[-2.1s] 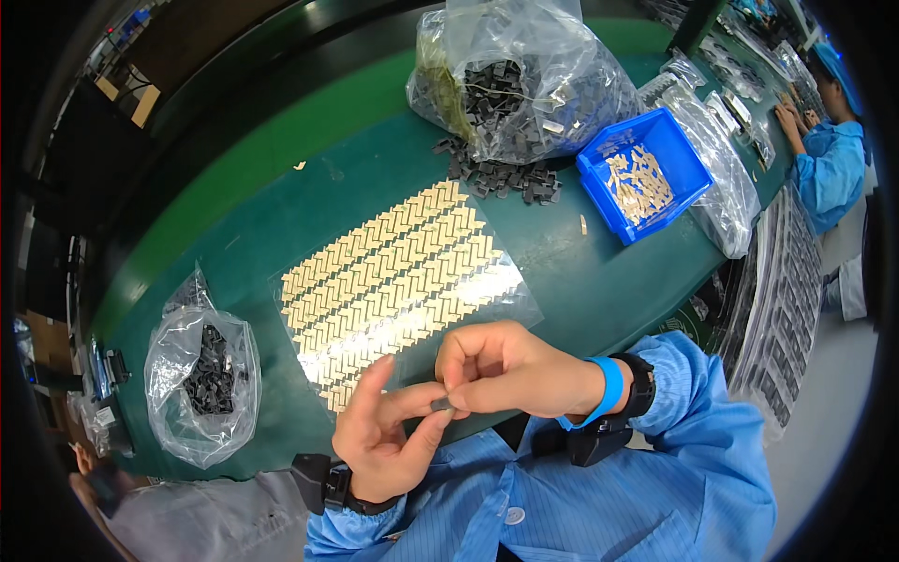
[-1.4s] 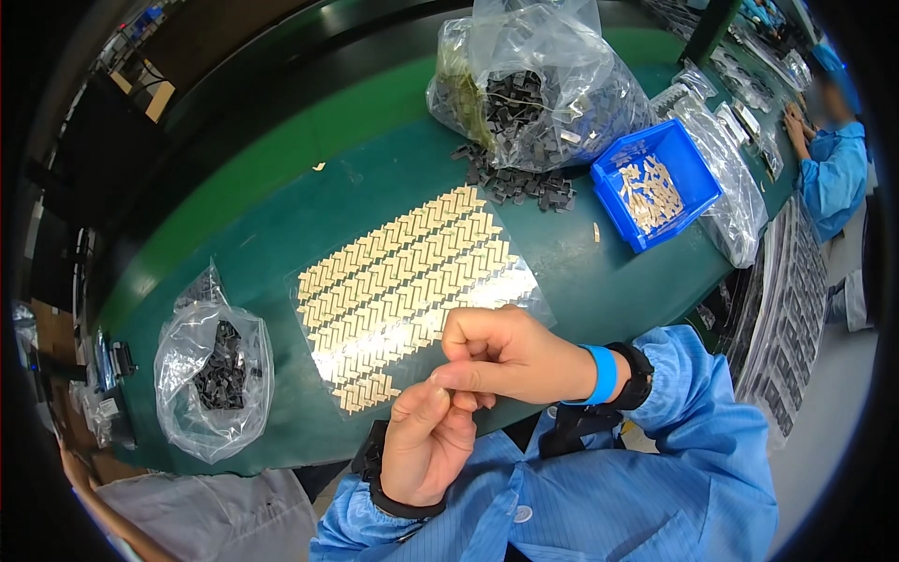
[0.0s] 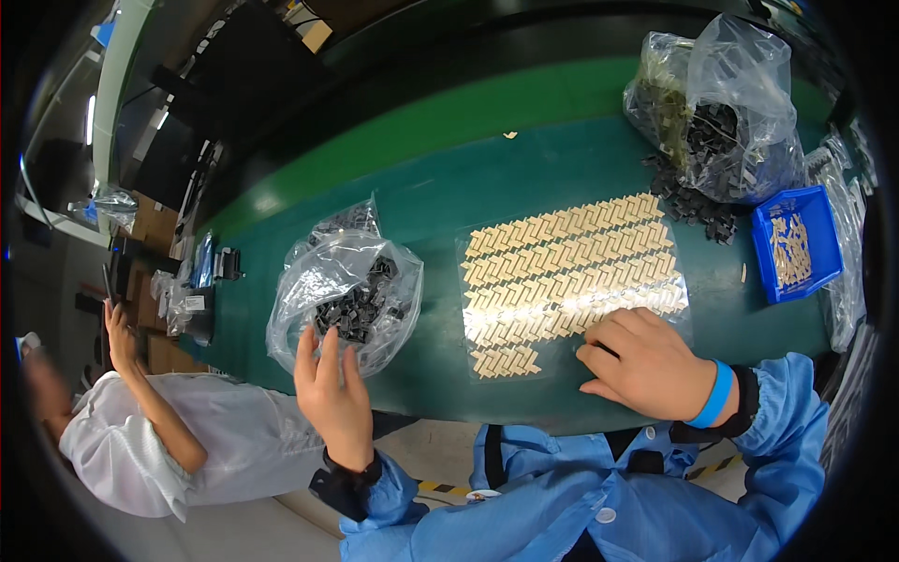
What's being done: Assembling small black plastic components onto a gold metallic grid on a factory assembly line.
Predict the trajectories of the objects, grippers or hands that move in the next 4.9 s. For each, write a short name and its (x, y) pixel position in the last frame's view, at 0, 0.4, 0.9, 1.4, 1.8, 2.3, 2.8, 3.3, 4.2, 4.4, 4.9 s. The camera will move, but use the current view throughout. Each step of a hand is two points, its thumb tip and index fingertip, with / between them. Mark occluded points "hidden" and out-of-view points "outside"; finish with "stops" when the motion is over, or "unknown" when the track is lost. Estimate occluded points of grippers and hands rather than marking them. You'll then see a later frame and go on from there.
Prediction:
small gold adhesive piece: hidden hidden hidden (537, 369) (561, 382) (572, 403) (551, 388) (531, 374) (531, 378) (533, 378) (546, 371)
left hand: (343, 351)/(332, 332) (513, 419)/(532, 404) (513, 382)/(528, 377) (525, 381)/(544, 372) (509, 407)/(546, 419) (553, 416)/(573, 414) (561, 414)/(573, 401) (523, 385)/(540, 384) (524, 378)/(523, 358) (528, 383)/(525, 362) (522, 379)/(538, 362)
right hand: (596, 387)/(596, 359) (586, 368)/(589, 352) (566, 386)/(568, 363) (557, 372)/(557, 363) (595, 393)/(585, 377) (607, 418)/(603, 401) (587, 408)/(591, 399) (564, 380)/(554, 368) (548, 382)/(539, 373) (549, 381)/(539, 375) (575, 369)/(567, 365)

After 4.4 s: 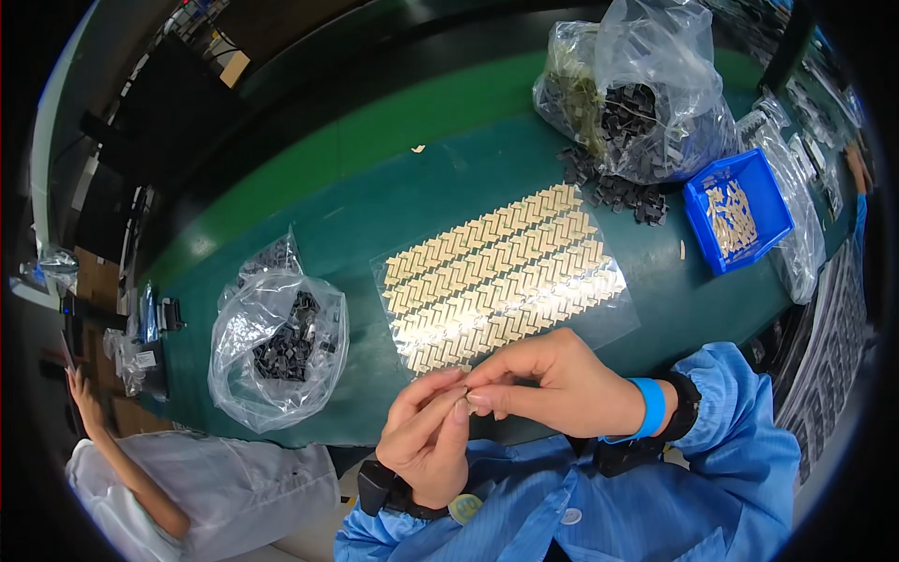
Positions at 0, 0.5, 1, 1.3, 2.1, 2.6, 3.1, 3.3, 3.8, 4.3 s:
clear sheet of gold adhesive pieces: (501, 282) (501, 282) (501, 282) (501, 282) (501, 282) (485, 278) (488, 278) (472, 285) stops
small gold adhesive piece: (466, 398) (478, 389) (415, 394) hidden hidden (611, 219) (593, 215) (587, 211) (627, 183) hidden
left hand: (464, 402)/(456, 382) (454, 400)/(468, 381) (423, 401)/(421, 378) (435, 414)/(430, 402) (477, 428)/(489, 413) (457, 406)/(446, 358) (442, 394)/(441, 354) (428, 400)/(427, 361) (436, 403)/(423, 354) (589, 388)/(608, 343)
right hand: (481, 400)/(472, 394) (507, 384)/(497, 380) (749, 192)/(755, 194) (704, 232)/(707, 229) (496, 400)/(498, 393) (653, 252)/(632, 222) (646, 254)/(613, 221) (638, 254)/(608, 218) (655, 255)/(643, 190) (620, 393)/(658, 340)

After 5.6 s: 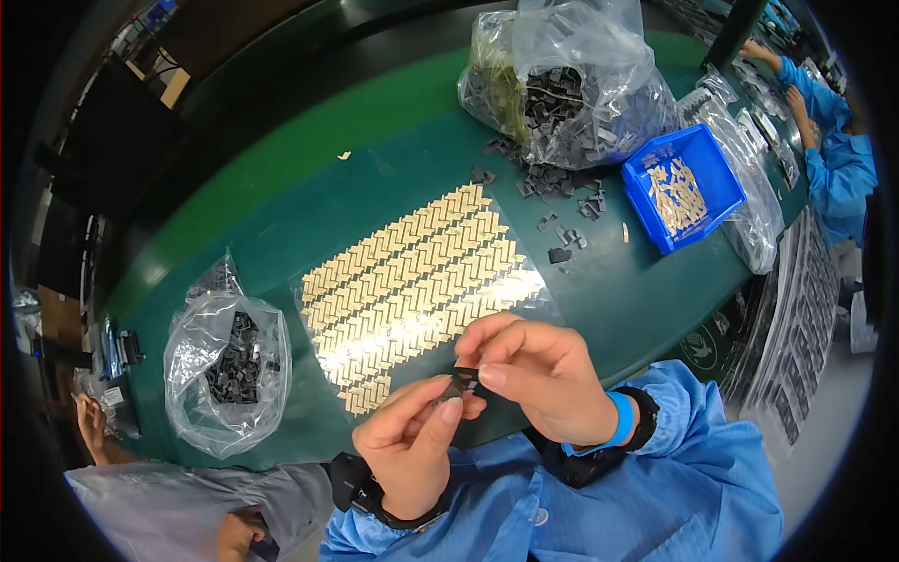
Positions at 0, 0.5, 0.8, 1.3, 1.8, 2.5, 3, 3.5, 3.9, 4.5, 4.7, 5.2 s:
small black plastic piece: (465, 377) (442, 382) (437, 380) (436, 378) (439, 377) (439, 376) (433, 378) (428, 399) (438, 404) (456, 396) (436, 387) (422, 410)
left hand: (452, 409)/(441, 378) (445, 404)/(426, 372) (442, 399)/(422, 367) (443, 397)/(423, 366) (444, 398)/(425, 366) (433, 400)/(425, 373) (425, 402)/(421, 378) (423, 412)/(412, 389) (437, 409)/(428, 377) (447, 404)/(458, 374) (427, 398)/(438, 368) (399, 425)/(402, 399)
right hand: (491, 380)/(481, 370) (469, 382)/(454, 374) (461, 382)/(453, 372) (458, 382)/(451, 371) (460, 381)/(453, 369) (457, 383)/(453, 373) (450, 389)/(449, 381) (443, 416)/(431, 379) (458, 397)/(452, 393) (461, 385)/(469, 404) (441, 382)/(452, 389) (478, 400)/(481, 384)

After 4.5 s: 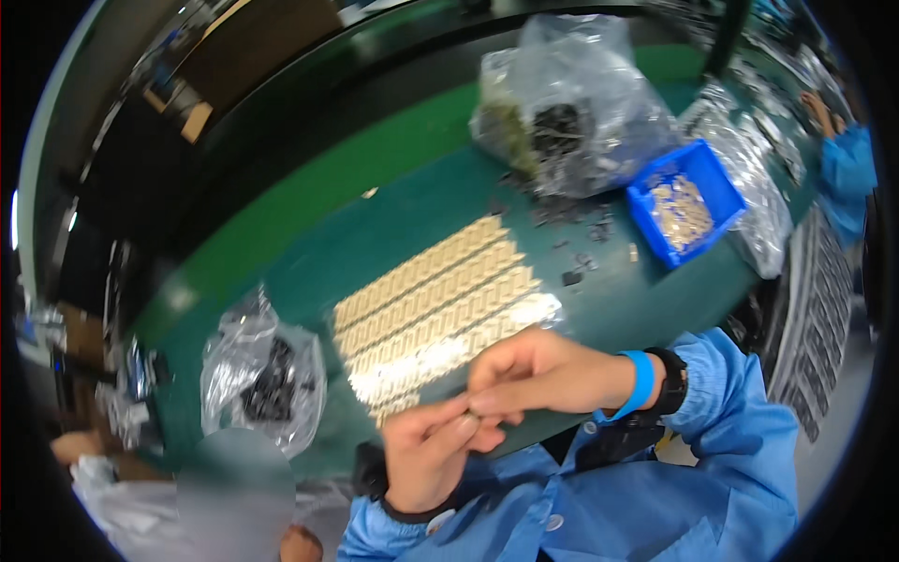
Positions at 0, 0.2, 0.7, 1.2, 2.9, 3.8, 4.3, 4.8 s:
clear sheet of gold adhesive pieces: (438, 312) (438, 312) (438, 312) (438, 312) (429, 329) stops
small black plastic piece: (471, 414) (452, 408) (441, 429) hidden hidden hidden hidden hidden
left hand: (464, 423)/(473, 396) (444, 419)/(454, 390) (420, 444)/(422, 420) (308, 445)/(287, 428) (402, 443)/(413, 431) (447, 456)/(456, 438) (488, 424)/(495, 407) (483, 420)/(474, 389)
right hand: (473, 404)/(482, 421) (455, 402)/(466, 408) (490, 417)/(492, 402) (530, 368)/(521, 352) (420, 392)/(411, 386) (462, 456)/(456, 442) (483, 404)/(491, 400) (496, 395)/(490, 385)

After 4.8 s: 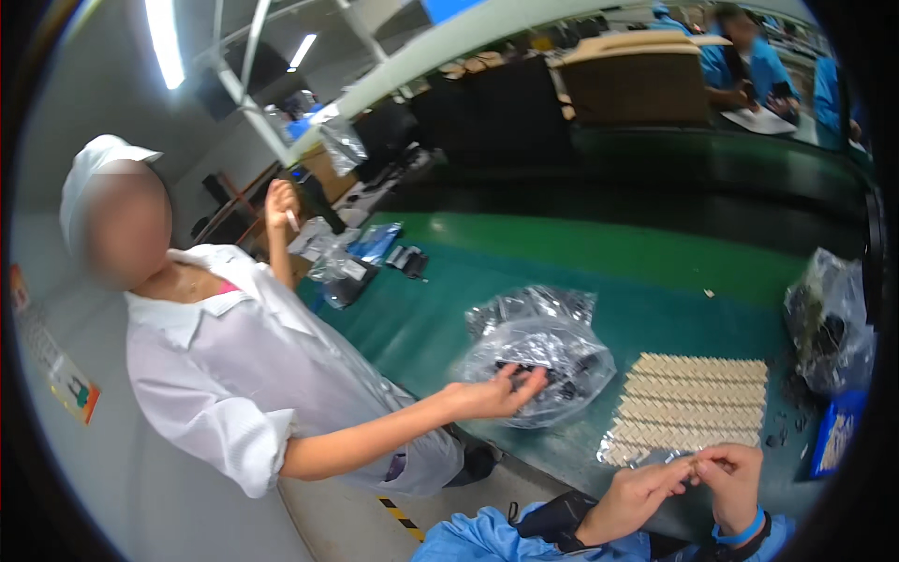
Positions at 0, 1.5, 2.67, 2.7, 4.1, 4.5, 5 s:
small black plastic piece: (773, 441) (773, 441) (773, 441) (773, 441) hidden hidden (713, 439)
small gold adhesive piece: hidden hidden hidden hidden (748, 415) (711, 439) (686, 448)
left hand: (674, 479)/(693, 452) (660, 469)/(664, 457) (677, 491)/(696, 483) (682, 495)/(699, 490) (705, 483)/(714, 459) (699, 450)/(707, 437) (680, 447)/(690, 431)
right hand: (698, 465)/(698, 458) (674, 473)/(667, 465) unknown

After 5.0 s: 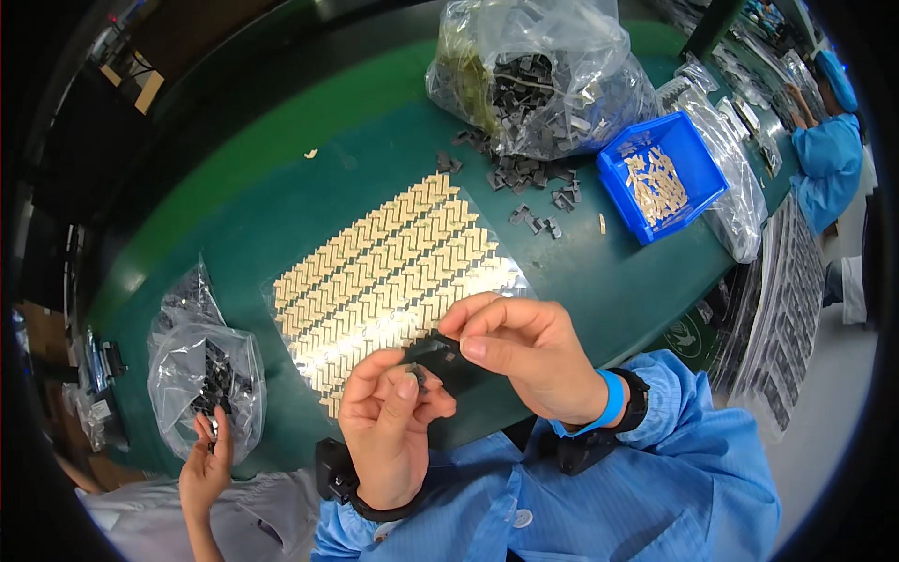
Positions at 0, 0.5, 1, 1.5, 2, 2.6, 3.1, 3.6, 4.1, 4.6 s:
small black plastic piece: (445, 340) (727, 134) (414, 379) (410, 393) (413, 396) (414, 396) (416, 397) (416, 400) (417, 402) (405, 406)
small gold adhesive piece: (414, 375) (401, 396) (417, 393) hidden hidden hidden hidden hidden hidden hidden
left hand: (402, 382)/(405, 348) (398, 412)/(400, 377) (407, 418)/(401, 374) (414, 416)/(408, 378) (415, 420)/(408, 383) (415, 420)/(410, 381) (417, 421)/(412, 382) (419, 422)/(413, 385) (412, 416)/(412, 386) (414, 420)/(395, 382)
right hand: (473, 349)/(463, 342) (704, 168)/(705, 157) (447, 385)/(435, 377) (433, 394)/(427, 391) (436, 397)/(434, 395) (436, 400)/(439, 396) (436, 399)/(437, 394) (437, 402)/(438, 396) (434, 405)/(439, 399) (435, 390)/(432, 365)

